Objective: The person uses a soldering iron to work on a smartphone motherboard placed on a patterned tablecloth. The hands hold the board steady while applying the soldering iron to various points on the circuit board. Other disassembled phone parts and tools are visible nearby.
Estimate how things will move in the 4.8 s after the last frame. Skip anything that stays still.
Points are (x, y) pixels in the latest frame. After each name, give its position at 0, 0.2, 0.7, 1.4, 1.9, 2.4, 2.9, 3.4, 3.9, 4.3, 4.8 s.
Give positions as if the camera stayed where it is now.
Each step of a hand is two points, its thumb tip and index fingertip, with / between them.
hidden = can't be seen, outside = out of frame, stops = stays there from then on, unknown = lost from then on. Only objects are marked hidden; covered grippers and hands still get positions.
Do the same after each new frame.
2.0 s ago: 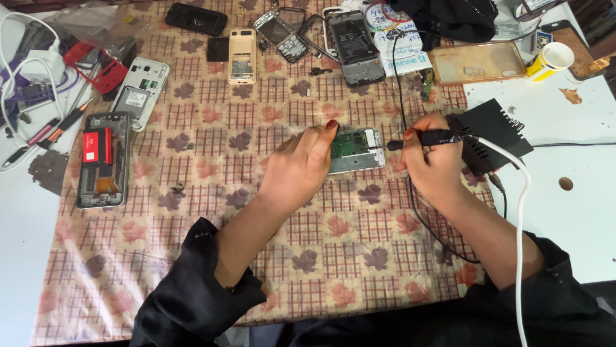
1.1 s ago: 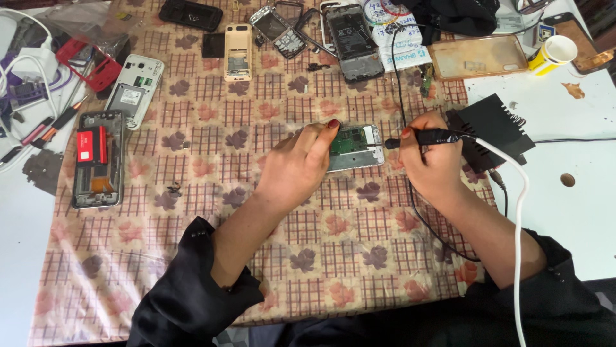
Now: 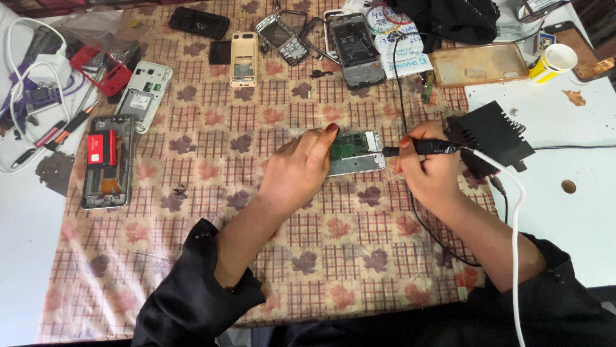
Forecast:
black soldering iron with white cord: (425, 147) (425, 146) (421, 154) (415, 160) (432, 125) (434, 125) (424, 137) (410, 165) (428, 131) (425, 137) (412, 158)
right hand: (403, 139)/(407, 146) (403, 139)/(407, 147) (396, 146)/(405, 149) (392, 150)/(400, 151) (412, 125)/(412, 130) (410, 126)/(410, 133) (401, 140)/(402, 141) (391, 150)/(395, 156) (405, 132)/(405, 137) (403, 135)/(404, 141) (389, 152)/(398, 153)

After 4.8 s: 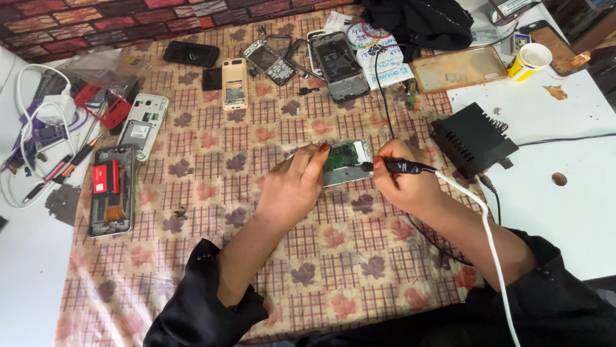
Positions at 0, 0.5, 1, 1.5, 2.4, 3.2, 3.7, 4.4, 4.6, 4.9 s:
black soldering iron with white cord: (398, 166) (412, 138) (412, 135) (411, 142) (400, 163) (411, 136) (405, 150) (396, 170) (398, 168) (399, 165)
right hand: (376, 161)/(384, 162) (388, 140)/(390, 145) (390, 139)/(393, 142) (390, 144)/(394, 145) (380, 160)/(386, 163) (391, 134)/(390, 140) (386, 152)/(387, 152) (375, 166)/(382, 166) stops

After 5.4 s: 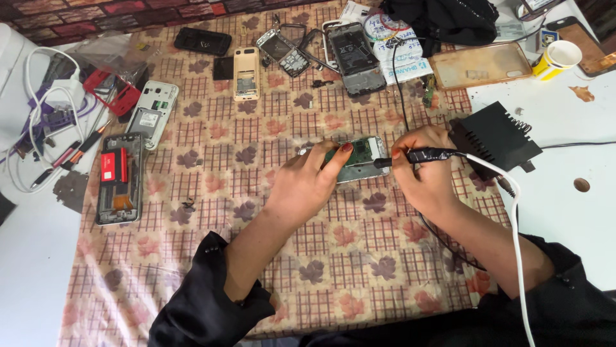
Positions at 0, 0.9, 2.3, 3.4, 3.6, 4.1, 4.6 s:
black soldering iron with white cord: (420, 155) (415, 163) (419, 152) (414, 156) (409, 166) (416, 148) (418, 148)
left hand: (331, 168)/(346, 146) (331, 170)/(348, 148) (327, 164)/(340, 143) (322, 164)/(334, 138) stops
right hand: (397, 155)/(399, 156) (394, 157)/(397, 161) (396, 155)/(400, 154) (390, 156)/(392, 156) (385, 163)/(391, 164) (392, 150)/(392, 151) (394, 147)/(394, 149)

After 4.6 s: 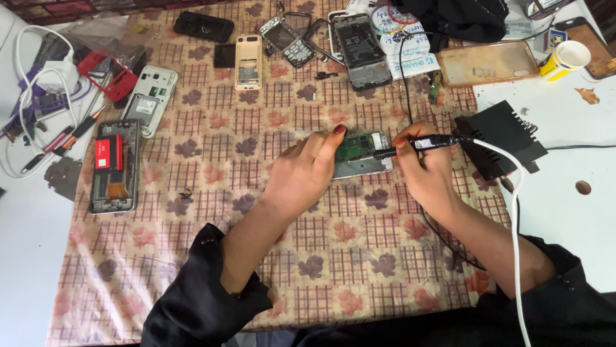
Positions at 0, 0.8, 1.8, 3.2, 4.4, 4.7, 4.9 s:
black soldering iron with white cord: (423, 144) (405, 175) (412, 164) (411, 171) (421, 145) (418, 148) (415, 151)
left hand: (326, 153)/(337, 129) (335, 150)/(330, 136) (318, 140)/(294, 110) (322, 142)/(302, 114) stops
right hand: (399, 143)/(398, 145) (383, 167)/(390, 165) (386, 159)/(393, 160) (388, 165)/(394, 166) (396, 144)/(398, 145) (391, 148)/(393, 149) (389, 150)/(392, 150)

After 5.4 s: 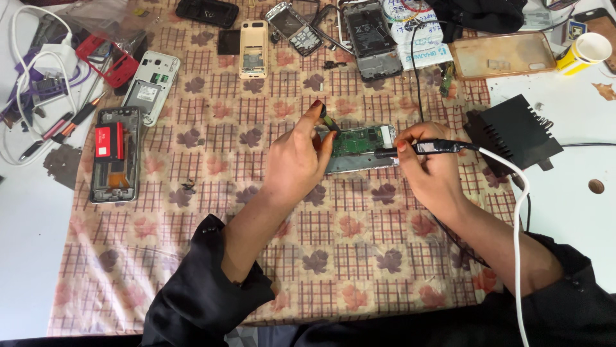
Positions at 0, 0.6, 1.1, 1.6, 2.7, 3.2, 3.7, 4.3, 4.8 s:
right hand: (397, 143)/(401, 146) (402, 140)/(404, 143) (400, 143)/(404, 145) (397, 145)/(401, 146) (396, 147)/(397, 147) (395, 145)/(394, 149) (393, 145)/(396, 146) (394, 148)/(395, 146) (386, 150)/(389, 149)

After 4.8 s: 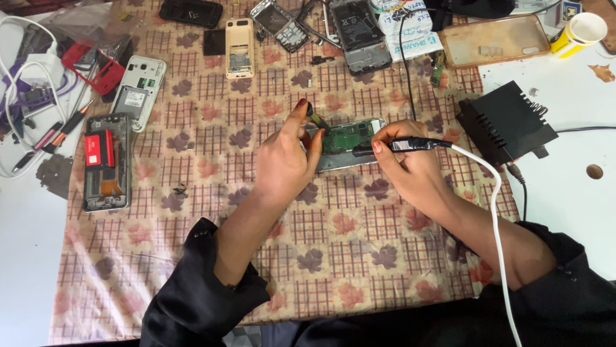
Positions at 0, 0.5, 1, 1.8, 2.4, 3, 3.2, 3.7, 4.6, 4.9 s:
black soldering iron with white cord: (402, 145) (404, 144) (401, 146) (404, 140) (386, 172) (383, 171) (384, 172) (385, 176) stops
right hand: (375, 146)/(378, 145) (376, 144)/(380, 144) (375, 149)/(379, 146) (377, 141)/(379, 142) (357, 169)/(368, 159) (360, 166)/(368, 155) (361, 167)/(369, 156) (362, 169)/(369, 159) (363, 168)/(370, 157) (358, 172)/(368, 162)

